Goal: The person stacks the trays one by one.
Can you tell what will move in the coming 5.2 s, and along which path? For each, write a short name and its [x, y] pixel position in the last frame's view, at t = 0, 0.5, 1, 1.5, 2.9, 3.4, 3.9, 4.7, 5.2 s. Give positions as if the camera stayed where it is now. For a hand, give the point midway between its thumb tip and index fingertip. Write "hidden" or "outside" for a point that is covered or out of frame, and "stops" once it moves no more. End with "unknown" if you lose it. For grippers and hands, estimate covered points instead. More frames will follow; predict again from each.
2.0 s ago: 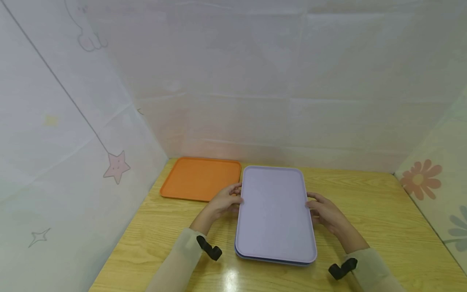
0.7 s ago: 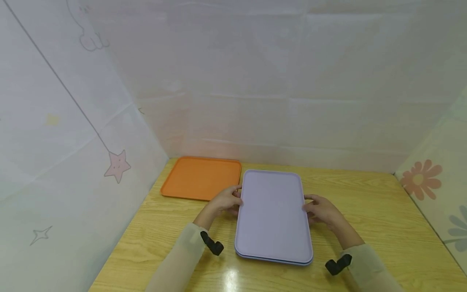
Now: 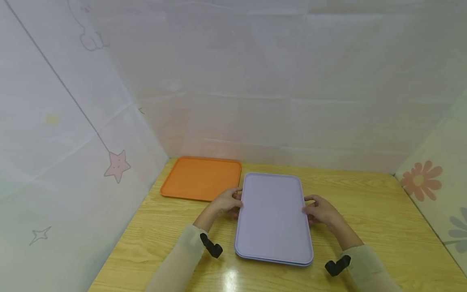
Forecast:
orange plastic tray: [203, 178] [203, 178] [203, 178] [203, 178] [205, 180] [201, 182] [196, 183] [191, 176] [210, 175]
left hand: [237, 197] [213, 189] [183, 186] [168, 178] [165, 184] [158, 186] [155, 182] [147, 182] [163, 184]
right hand: [297, 205] [297, 206] [298, 207] [297, 206] [296, 206] [297, 206] [297, 206] [302, 202] [292, 197]

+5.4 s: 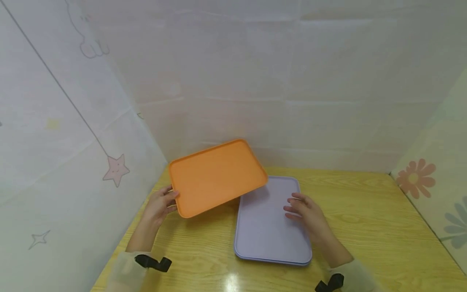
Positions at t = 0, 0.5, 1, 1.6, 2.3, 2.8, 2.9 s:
orange plastic tray: [217, 176] [241, 175] [256, 176] [265, 174] [267, 176] [267, 180] hidden
left hand: [172, 188] [195, 189] [211, 189] [220, 190] [225, 193] [227, 197] unknown
right hand: [286, 198] [279, 199] [276, 197] [281, 193] [284, 192] [286, 194] unknown

